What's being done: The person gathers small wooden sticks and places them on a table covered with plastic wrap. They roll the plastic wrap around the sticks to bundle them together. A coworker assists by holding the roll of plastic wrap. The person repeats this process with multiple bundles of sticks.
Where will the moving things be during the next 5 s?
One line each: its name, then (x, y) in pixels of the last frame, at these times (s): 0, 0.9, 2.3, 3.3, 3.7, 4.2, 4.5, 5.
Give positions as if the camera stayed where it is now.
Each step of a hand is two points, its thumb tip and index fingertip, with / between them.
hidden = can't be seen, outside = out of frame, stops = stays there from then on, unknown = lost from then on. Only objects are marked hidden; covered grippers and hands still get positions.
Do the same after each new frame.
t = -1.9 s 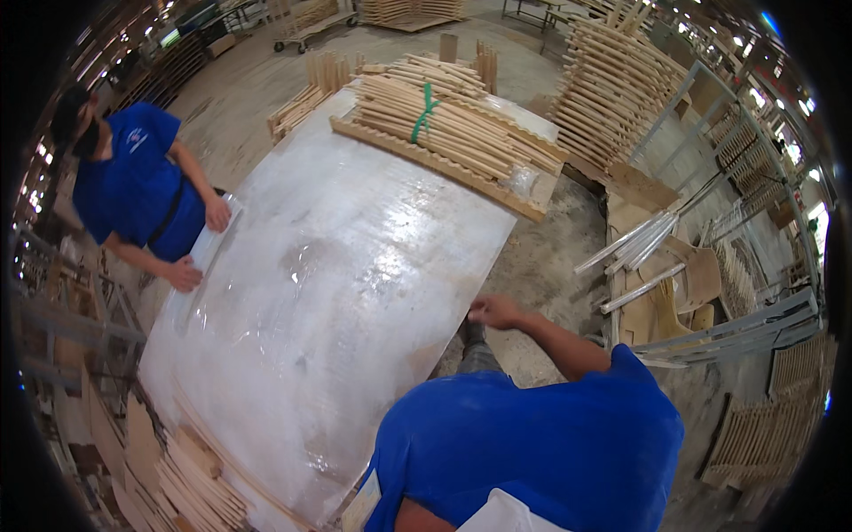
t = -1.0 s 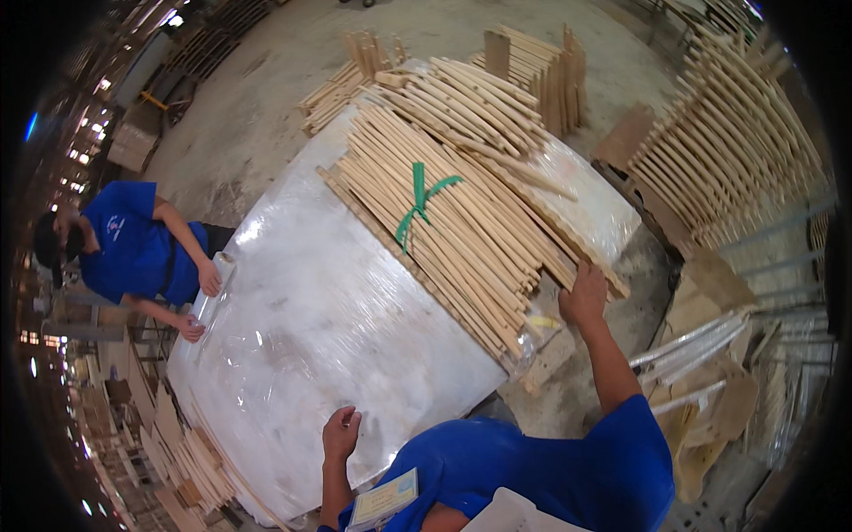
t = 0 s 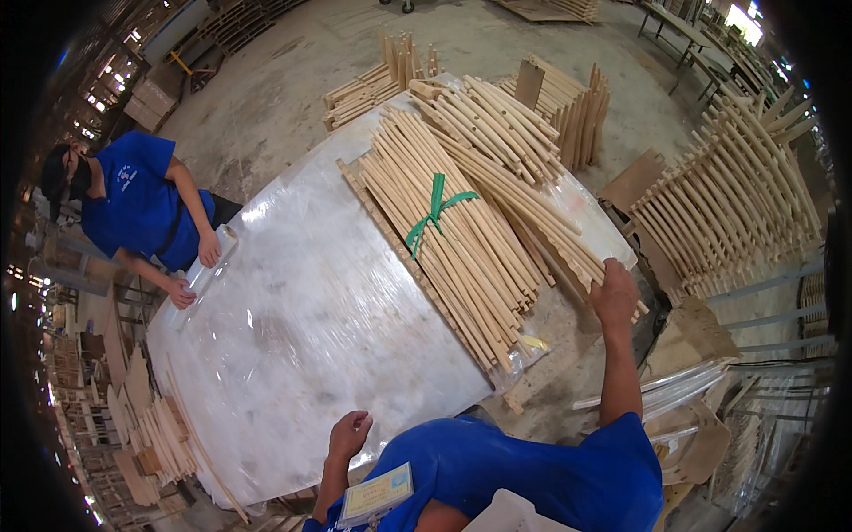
bunch of long thin wooden sticks: (530, 202) (272, 179) (196, 452) (113, 427) (188, 455) (211, 337) (288, 381) (319, 381)
left hand: (372, 416)/(366, 412) (407, 379)/(413, 364) (235, 501)/(239, 498) (223, 464)/(219, 452) (284, 440)/(276, 435) (307, 463)/(305, 453) (330, 465)/(328, 470) (331, 451)/(347, 456)
right hand: (598, 281)/(606, 268) (419, 372)/(418, 346) (307, 458)/(312, 442) (160, 494)/(156, 487) (184, 505)/(183, 498) (189, 394)/(199, 387) (290, 414)/(300, 416) (332, 420)/(328, 427)

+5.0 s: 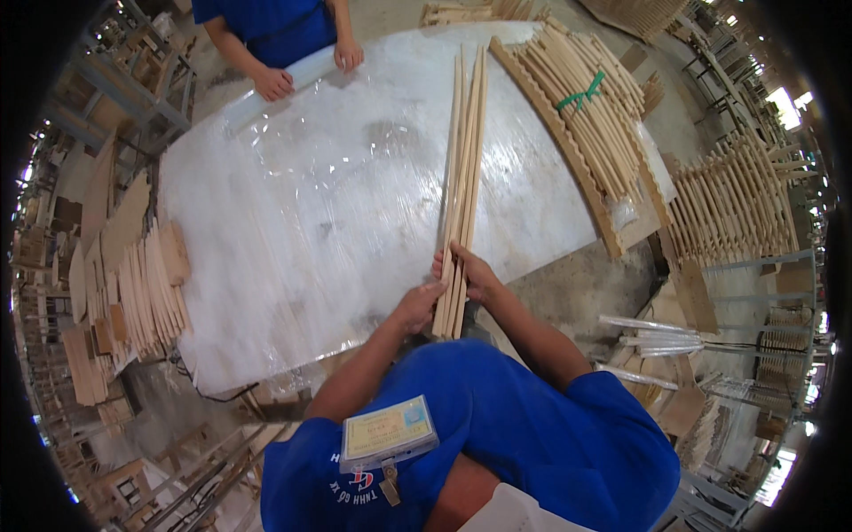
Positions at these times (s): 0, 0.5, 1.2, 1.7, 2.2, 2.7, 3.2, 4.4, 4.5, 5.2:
bunch of long thin wooden sticks: (462, 186) (456, 207) (450, 199) (450, 194) (452, 195) (448, 195) (452, 189) (143, 285) (147, 290) (157, 255)
left hand: (446, 276)/(459, 286) (437, 276)/(438, 282) (443, 285)/(443, 280) (436, 274)/(444, 278) (419, 262)/(438, 278) (431, 275)/(436, 278) (451, 289)/(450, 279) (277, 370)/(265, 378) (255, 370)/(243, 378) (186, 321)/(170, 322)
right hand: (451, 240)/(436, 252) (452, 251)/(441, 252) (450, 247)/(434, 252) (444, 250)/(433, 257) (448, 252)/(434, 255) (448, 250)/(429, 256) (436, 244)/(422, 255) (363, 283)/(360, 280) (399, 257)/(398, 256) (441, 327)/(451, 324)

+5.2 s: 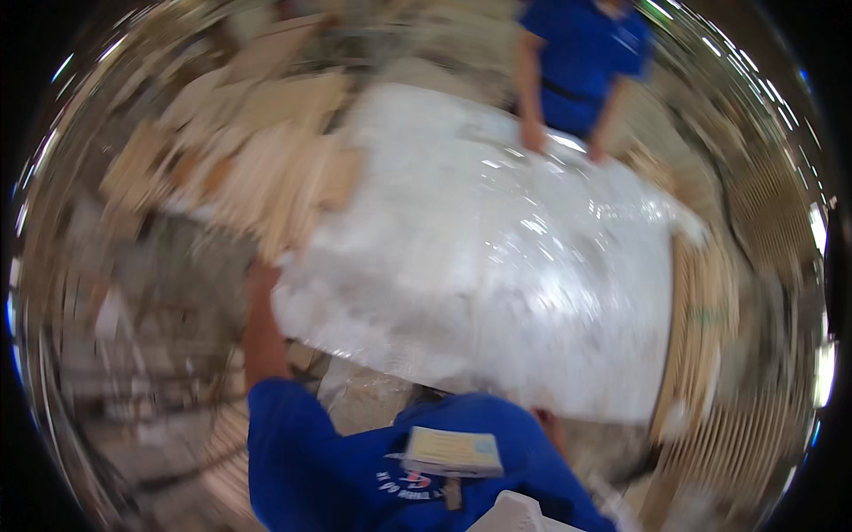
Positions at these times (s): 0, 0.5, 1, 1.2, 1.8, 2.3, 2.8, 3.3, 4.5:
dowel bundle with green tie: (703, 322) (703, 322) (703, 322) (703, 322) (705, 291) (705, 309) (699, 299) (693, 299) (704, 302)
left hand: (282, 260)/(260, 247) (274, 256)/(237, 230) (544, 304)/(540, 295) (628, 350)/(625, 343) (684, 352)/(676, 369) (683, 360)/(677, 371) (678, 362)/(674, 371) (668, 371)/(659, 382) (681, 357)/(669, 366)
right hand: (526, 406)/(528, 407) (620, 374)/(630, 374) (668, 358)/(684, 355) (674, 361)/(679, 362) (679, 373)/(682, 377) (679, 390)/(690, 387) (676, 386)/(685, 385) (682, 381)/(682, 389) (679, 369)/(682, 370)

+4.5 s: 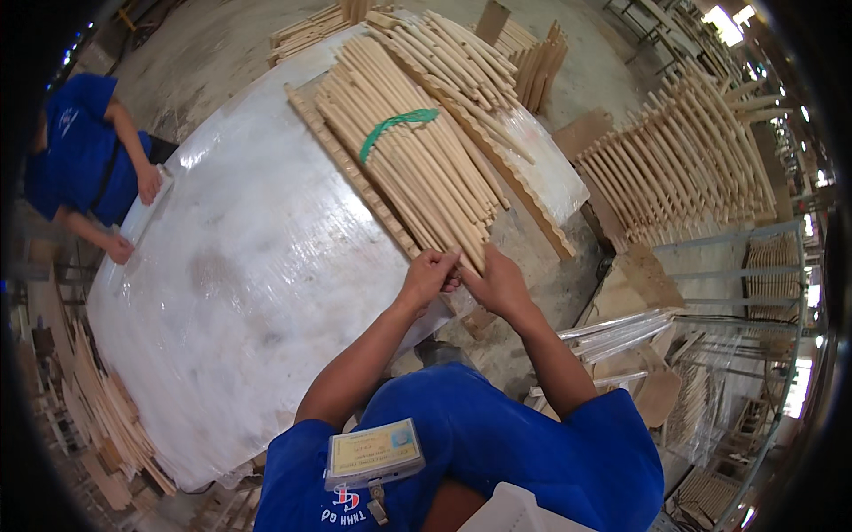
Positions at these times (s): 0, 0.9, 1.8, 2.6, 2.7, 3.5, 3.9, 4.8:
bunch of short wooden dowels: hidden hidden (474, 178) (541, 281) (544, 284) (217, 305) (192, 311) (256, 350)
left hand: (456, 246)/(454, 264) (426, 225)/(416, 235) (474, 228)/(459, 203) (476, 224)/(460, 197) (483, 248)/(459, 220) (283, 363)/(265, 341) (251, 327)/(255, 314) (285, 371)/(297, 363)
right hand: (460, 271)/(478, 256) (439, 220)/(475, 187) (486, 226)/(490, 221) (570, 405)/(571, 385) (560, 428)/(562, 404) (258, 393)/(247, 345) (243, 344)/(239, 299) (309, 375)/(314, 369)

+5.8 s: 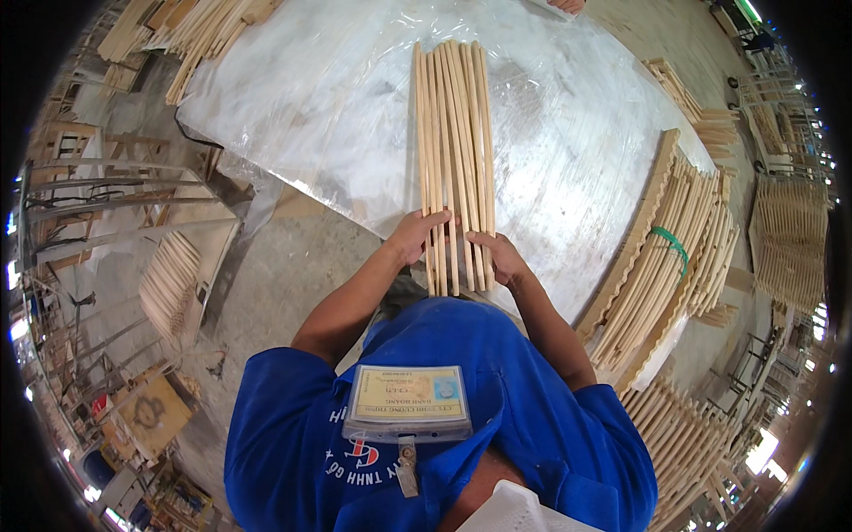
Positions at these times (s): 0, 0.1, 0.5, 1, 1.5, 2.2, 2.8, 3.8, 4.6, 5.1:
bunch of short wooden dowels: (454, 162) (456, 163) (459, 164) (463, 170) (467, 170) (445, 166) (461, 163) (604, 199) (464, 112) (326, 83)
left hand: (450, 211)/(455, 213) (452, 212)/(457, 214) (470, 210)/(469, 210) (469, 211)/(469, 214) (473, 213)/(476, 214) (455, 209)/(457, 210) (480, 206)/(482, 210) (498, 192)/(501, 169) (505, 174)/(514, 120) (346, 78)/(352, 89)
right hand: (469, 233)/(461, 232) (471, 233)/(463, 231) (467, 231)/(460, 231) (477, 228)/(469, 230) (486, 229)/(476, 234) (577, 256)/(571, 261) (660, 303)/(668, 303) (488, 155)/(516, 146) (430, 149)/(453, 115) (459, 222)/(475, 202)

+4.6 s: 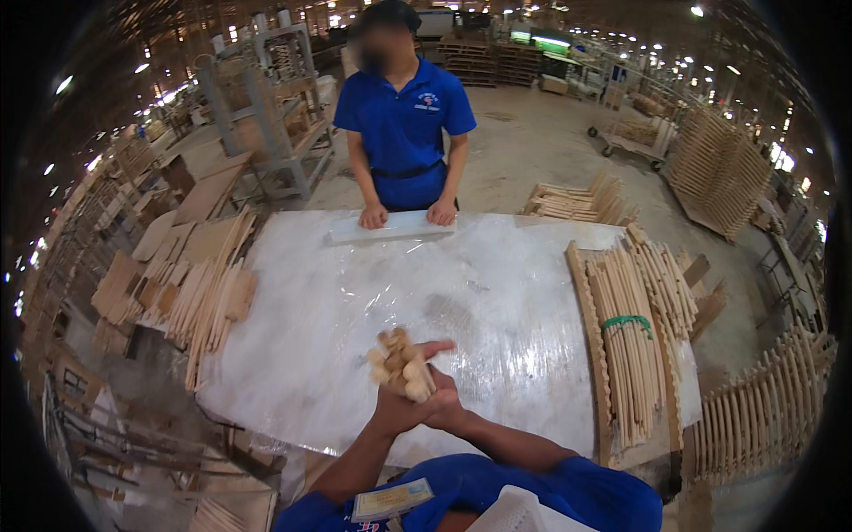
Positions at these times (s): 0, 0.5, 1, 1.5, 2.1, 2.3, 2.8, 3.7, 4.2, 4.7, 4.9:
bunch of short wooden dowels: (403, 370) (317, 387) (359, 375) (346, 374) (349, 370) (352, 368) (322, 409) (227, 449) (337, 419) (327, 417) (329, 419)
left hand: (444, 393)/(432, 358) (339, 393)/(343, 396) (338, 380)/(329, 380) (373, 390)/(373, 377) (375, 377)/(372, 365) (378, 374)/(376, 362) (368, 416)/(364, 403) (248, 464)/(230, 459) (340, 433)/(332, 421) (329, 425)/(323, 416) (329, 426)/(323, 416)
right hand: (397, 401)/(399, 373) (446, 432)/(449, 414) (452, 428)/(455, 414) (440, 380)/(450, 381) (453, 340)/(457, 338) (485, 288)/(476, 294) (466, 294)/(438, 308) (465, 372)/(463, 369) (463, 312)/(471, 311) (416, 269)/(434, 265) (402, 296)/(419, 278)

